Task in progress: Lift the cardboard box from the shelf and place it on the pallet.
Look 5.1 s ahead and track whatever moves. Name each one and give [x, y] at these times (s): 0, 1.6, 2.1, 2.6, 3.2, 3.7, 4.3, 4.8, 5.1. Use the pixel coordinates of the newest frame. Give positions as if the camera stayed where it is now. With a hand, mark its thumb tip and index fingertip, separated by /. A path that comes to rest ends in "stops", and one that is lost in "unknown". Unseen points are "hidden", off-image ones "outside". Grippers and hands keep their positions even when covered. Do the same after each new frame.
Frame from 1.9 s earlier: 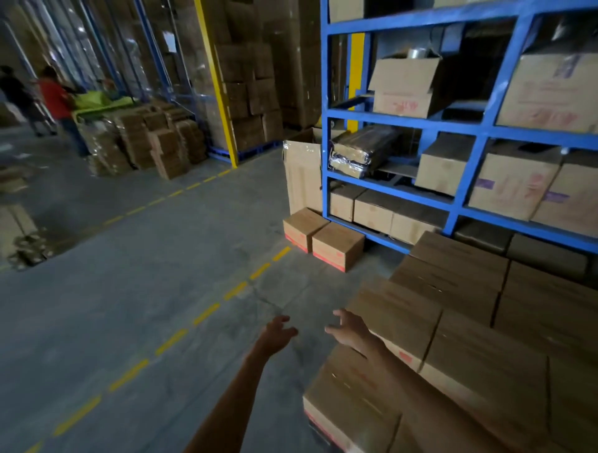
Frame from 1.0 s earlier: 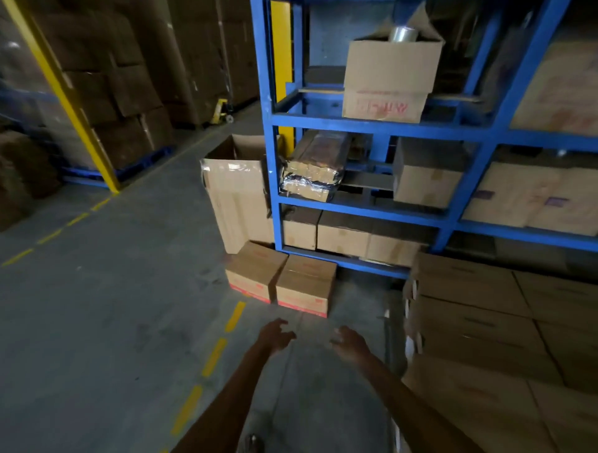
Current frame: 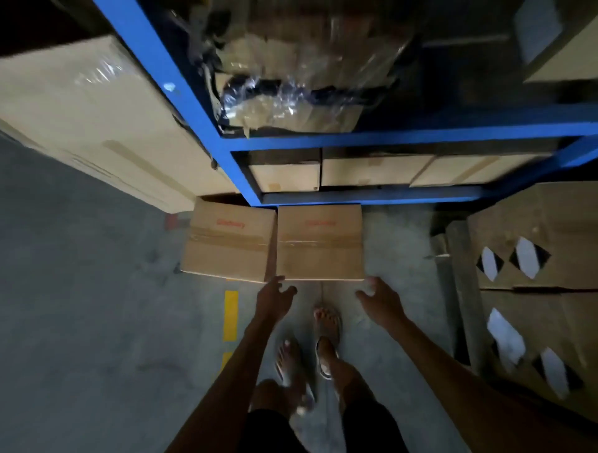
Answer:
Glodway cardboard box with red stripe: [320, 243] outside hidden hidden hidden hidden outside outside outside
left hand: [295, 291]/[286, 281] outside unknown
right hand: [356, 292]/[365, 280] outside unknown

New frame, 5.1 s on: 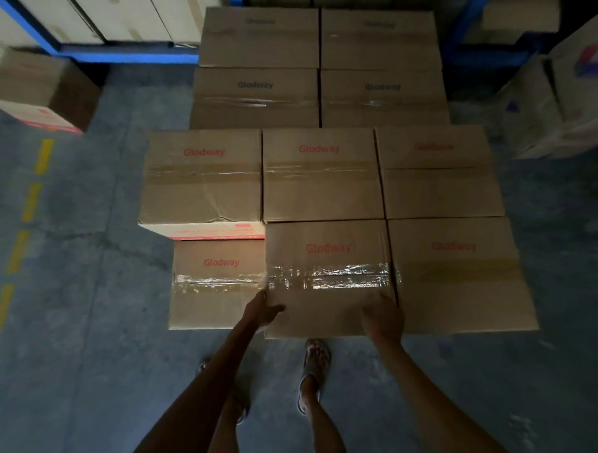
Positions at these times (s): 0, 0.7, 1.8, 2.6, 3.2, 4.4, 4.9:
Glodway cardboard box with red stripe: [328, 278] [349, 269] stops
Glodway cardboard box with red stripe: [47, 91] [47, 91] [47, 91] [47, 91] [33, 87] outside outside
left hand: [285, 307]/[269, 291] outside outside outside outside outside outside
right hand: [368, 301]/[367, 305] outside/[4, 275] outside [14, 77]/[42, 78] [15, 78]/[39, 89] outside outside

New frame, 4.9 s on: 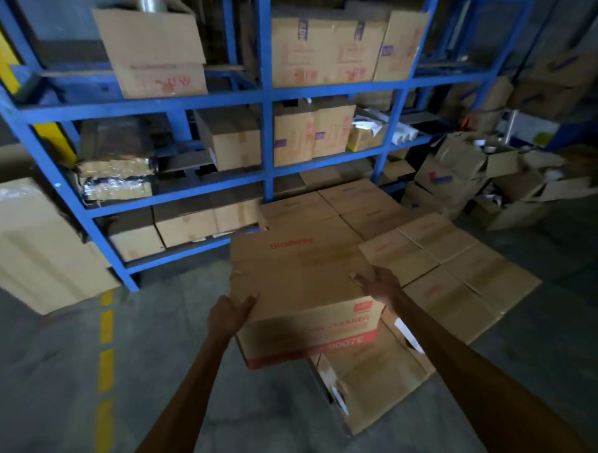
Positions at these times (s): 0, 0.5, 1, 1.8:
Glodway cardboard box with red stripe: [304, 290] [375, 300] [410, 334] [392, 347]
left hand: [257, 290]/[236, 306] [355, 311]/[324, 321] [412, 375]/[388, 383] [398, 387]/[380, 389]
right hand: [349, 273]/[357, 276] [435, 301]/[438, 300] [473, 333]/[471, 325] [440, 341]/[441, 339]

